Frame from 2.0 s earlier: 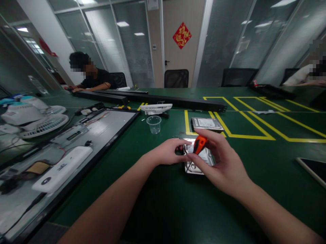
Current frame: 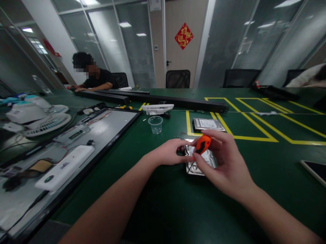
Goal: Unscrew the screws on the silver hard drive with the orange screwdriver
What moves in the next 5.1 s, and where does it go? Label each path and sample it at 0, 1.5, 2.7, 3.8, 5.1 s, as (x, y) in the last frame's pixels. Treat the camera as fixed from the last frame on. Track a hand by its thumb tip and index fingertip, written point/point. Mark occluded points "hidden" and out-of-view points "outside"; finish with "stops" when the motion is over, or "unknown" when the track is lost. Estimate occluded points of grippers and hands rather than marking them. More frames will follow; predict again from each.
right hand: (195, 157)/(200, 131) (193, 158)/(198, 133) (195, 156)/(195, 130) (196, 157)/(199, 131) (194, 159)/(193, 134)

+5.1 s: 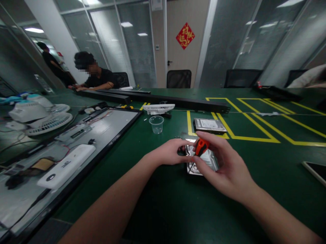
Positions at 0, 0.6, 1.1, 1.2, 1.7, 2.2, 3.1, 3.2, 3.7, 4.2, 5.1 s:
right hand: (196, 159)/(195, 134) (195, 158)/(195, 134) (197, 157)/(200, 134) (196, 158)/(199, 135) (197, 158)/(199, 134) (197, 156)/(200, 131) (195, 156)/(199, 134) (194, 157)/(199, 133) (195, 156)/(197, 134) (198, 157)/(203, 130) (196, 155)/(199, 134)

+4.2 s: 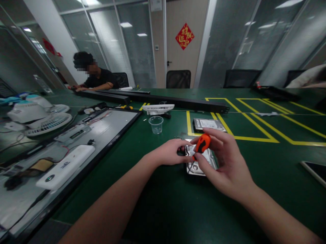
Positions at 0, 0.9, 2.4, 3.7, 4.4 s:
right hand: (197, 157)/(202, 131) (195, 156)/(197, 134) (195, 156)/(196, 136) (196, 156)/(201, 131) (195, 157)/(196, 135)

